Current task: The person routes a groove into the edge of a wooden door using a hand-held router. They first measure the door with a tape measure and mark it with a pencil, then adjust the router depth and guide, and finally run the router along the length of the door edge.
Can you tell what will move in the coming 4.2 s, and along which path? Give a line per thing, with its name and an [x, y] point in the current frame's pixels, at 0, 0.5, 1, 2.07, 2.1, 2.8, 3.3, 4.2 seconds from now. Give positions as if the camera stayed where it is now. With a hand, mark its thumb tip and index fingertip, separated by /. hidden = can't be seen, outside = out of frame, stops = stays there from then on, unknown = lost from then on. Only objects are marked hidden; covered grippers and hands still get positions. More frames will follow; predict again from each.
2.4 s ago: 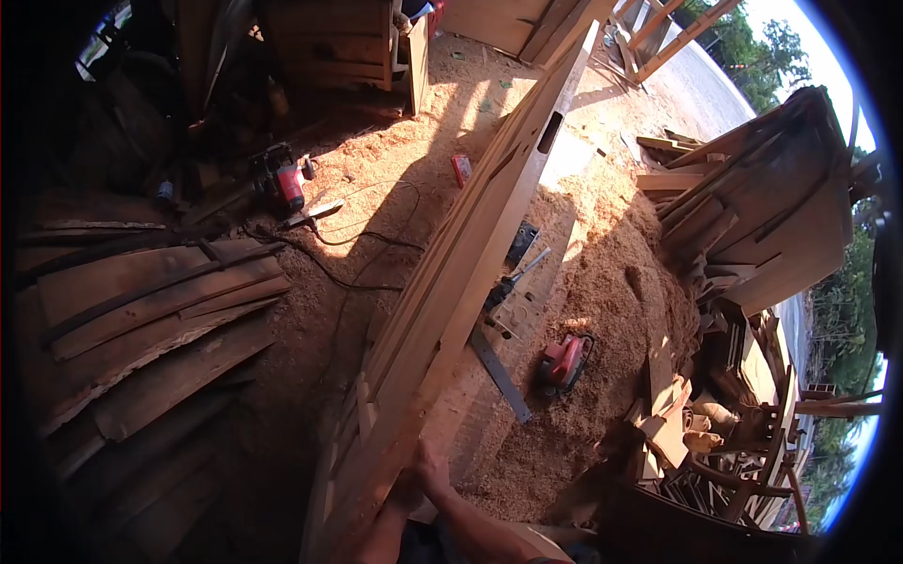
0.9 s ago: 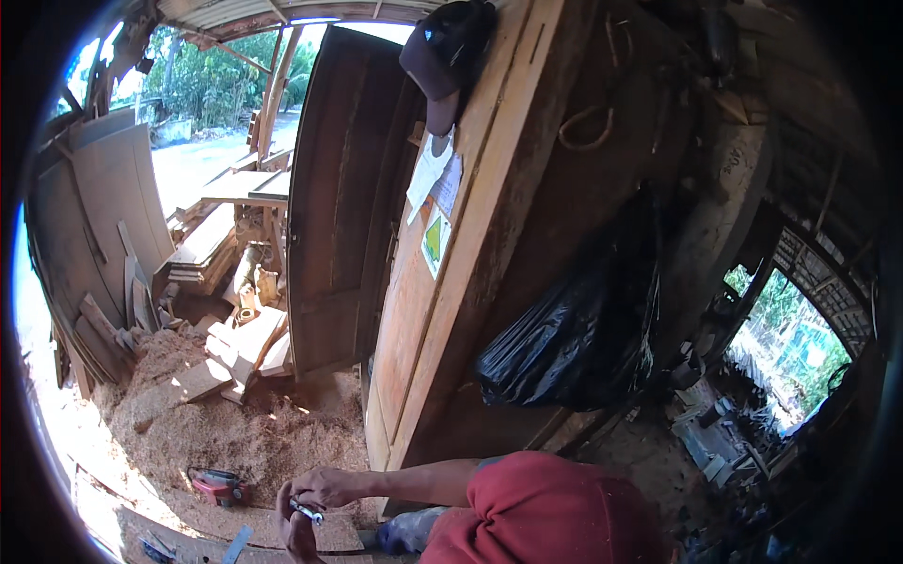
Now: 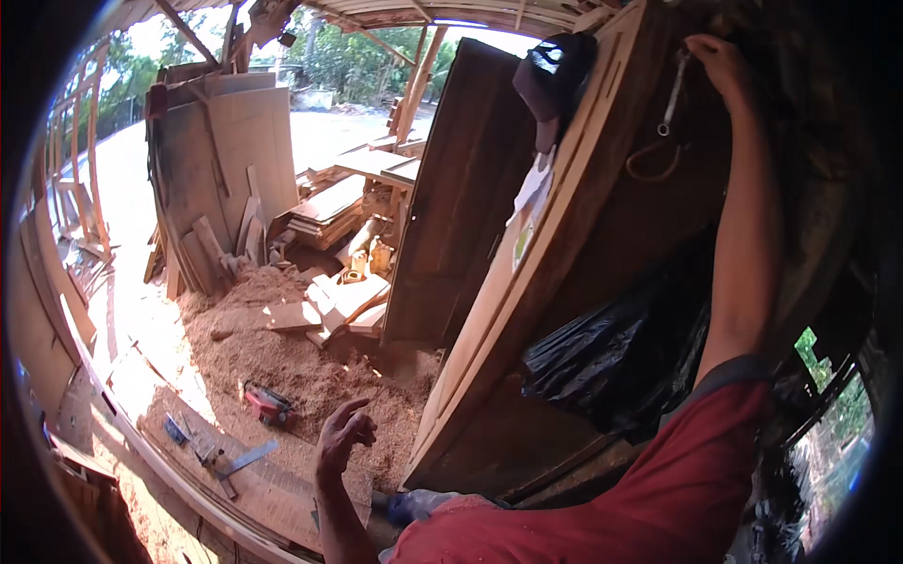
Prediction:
left hand: [361, 414]/[367, 402] [352, 430]/[355, 419] [245, 545]/[244, 526] outside outside outside outside outside

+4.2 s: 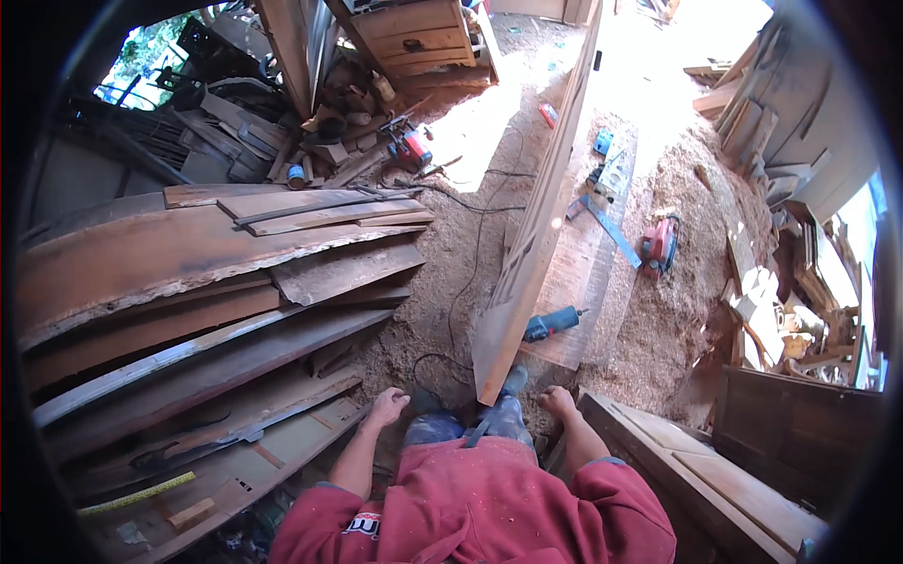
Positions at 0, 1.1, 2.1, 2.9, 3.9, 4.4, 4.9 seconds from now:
left hand: [408, 398]/[402, 395] [375, 357]/[373, 352] [439, 142]/[439, 149] [456, 3]/[452, 3] outside [460, 2]/[435, 3] [473, 7]/[454, 10]
right hand: [539, 396]/[543, 395] [531, 297]/[549, 307] [565, 186]/[586, 161] [529, 23]/[533, 15] outside outside outside

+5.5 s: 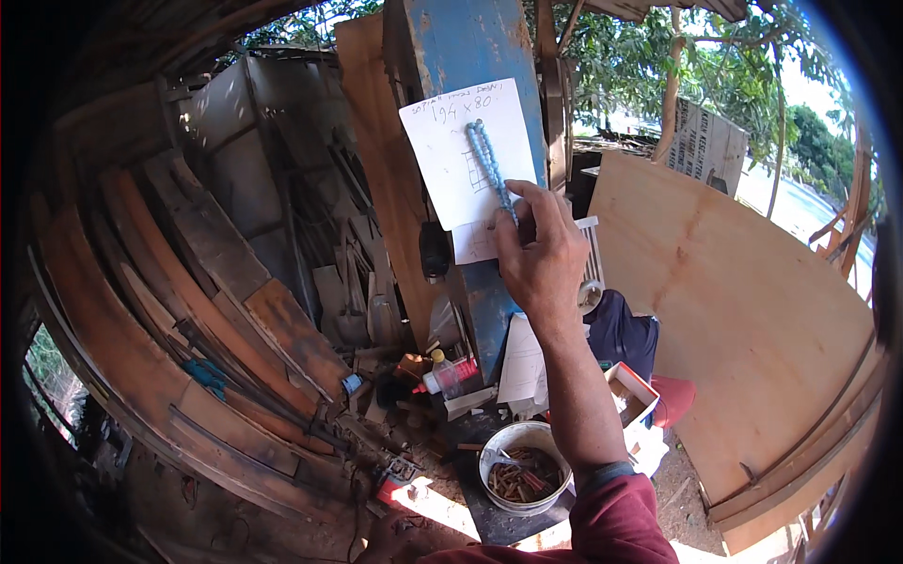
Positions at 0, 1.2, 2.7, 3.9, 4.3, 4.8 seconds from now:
silver-white tape measure: hidden hidden [382, 551] outside outside outside
left hand: [421, 537]/[415, 519] [445, 554]/[445, 546] [421, 543]/[392, 534] outside outside outside
right hand: [510, 218]/[517, 188] [523, 213]/[526, 184] [387, 549]/[379, 546] [367, 555]/[366, 554] [396, 496]/[393, 494] [378, 491]/[378, 492]

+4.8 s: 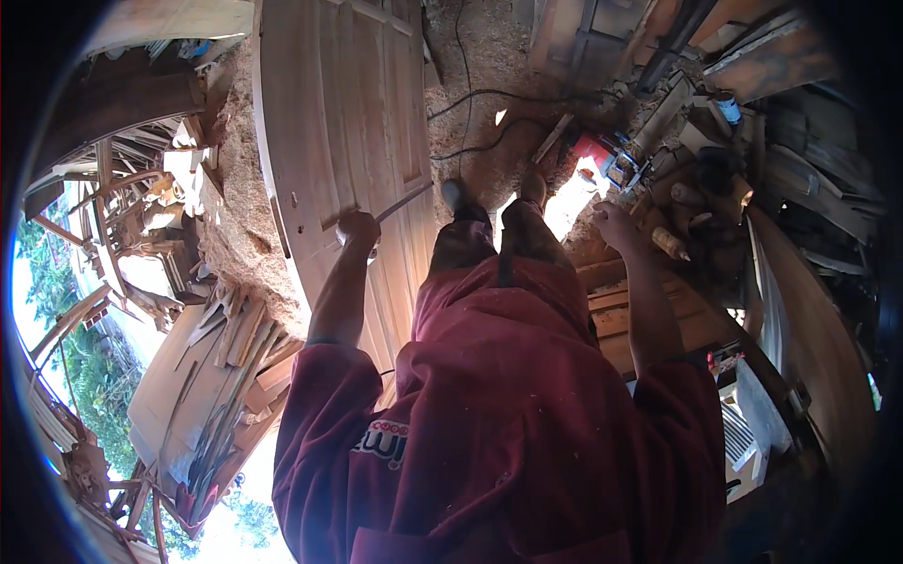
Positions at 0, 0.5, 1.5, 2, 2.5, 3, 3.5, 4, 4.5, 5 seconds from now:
silver-white tape measure: [365, 250] [337, 228] [325, 298] [275, 308] [270, 314] [265, 312] [276, 314] [317, 252] [307, 179] [300, 70]
left hand: [370, 233]/[365, 228] [362, 227]/[356, 226] [322, 270]/[320, 271] [276, 284]/[274, 285] [279, 289]/[277, 291] [276, 286]/[282, 278] [280, 287]/[293, 276] [321, 243]/[318, 239] [305, 166]/[310, 157] [304, 49]/[302, 48]
right hand: [598, 215]/[597, 207] [606, 222]/[604, 214] [598, 218]/[596, 211] [582, 217]/[581, 207] [590, 229]/[587, 226] [575, 220]/[575, 215] [578, 225]/[574, 220] [590, 198]/[585, 193] [502, 169]/[497, 164] [449, 88]/[446, 88]

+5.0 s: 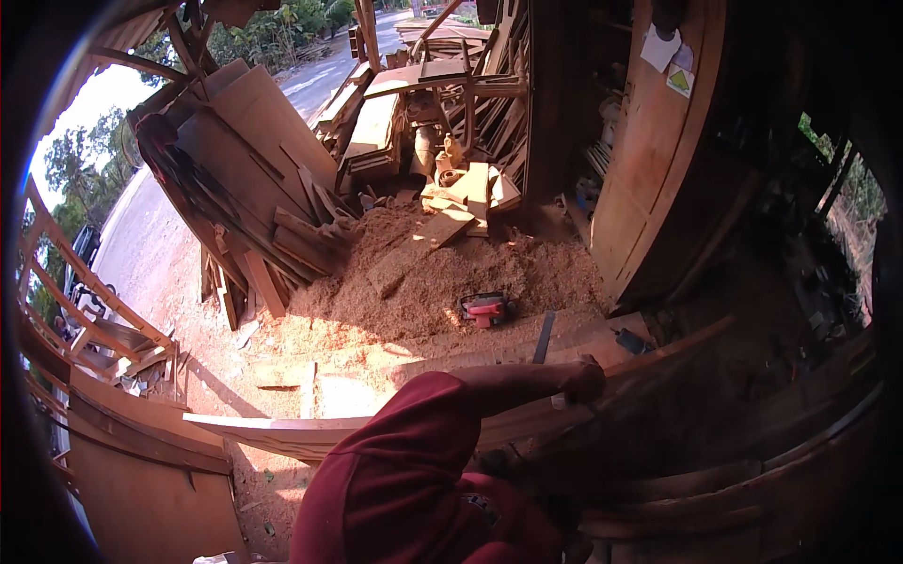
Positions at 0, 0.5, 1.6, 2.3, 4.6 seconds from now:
silver-white tape measure: [563, 399] [639, 386] [701, 332] [697, 319] [618, 461]
left hand: [581, 402]/[581, 399] [643, 394]/[644, 393] [690, 323]/[684, 325] [686, 313]/[679, 316] [599, 463]/[592, 461]
right hand: [544, 492]/[544, 488] [633, 449]/[630, 446] [618, 527]/[619, 525] [620, 528]/[620, 527] [680, 436]/[667, 435]

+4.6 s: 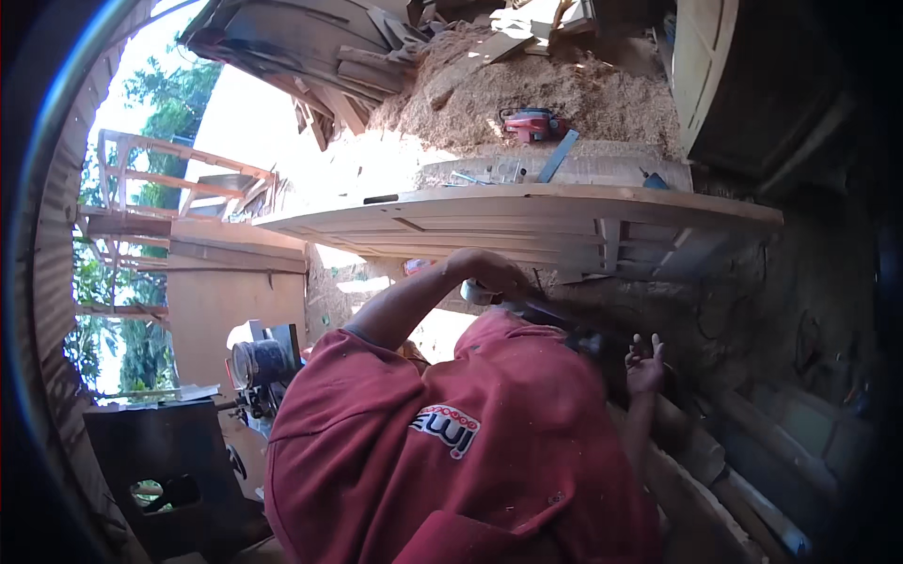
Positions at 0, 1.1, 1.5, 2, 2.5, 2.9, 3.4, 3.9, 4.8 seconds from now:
silver-white tape measure: [477, 292] [386, 295] [293, 301] [295, 372] [292, 368] [276, 352] [276, 352] hidden hidden
left hand: [514, 300]/[517, 297] [421, 284]/[439, 274] [322, 293]/[330, 292] [300, 372]/[306, 389] [302, 379]/[294, 382] [325, 296]/[310, 297] [436, 242]/[439, 225] [484, 198]/[485, 187] [521, 172]/[527, 161]
right hand: [664, 342]/[654, 331] [441, 251]/[442, 253] [455, 188]/[457, 178] [471, 184]/[484, 182] [464, 190]/[476, 188] [459, 194]/[472, 189] [455, 197]/[469, 191] [480, 176]/[482, 171] [648, 227]/[655, 201]

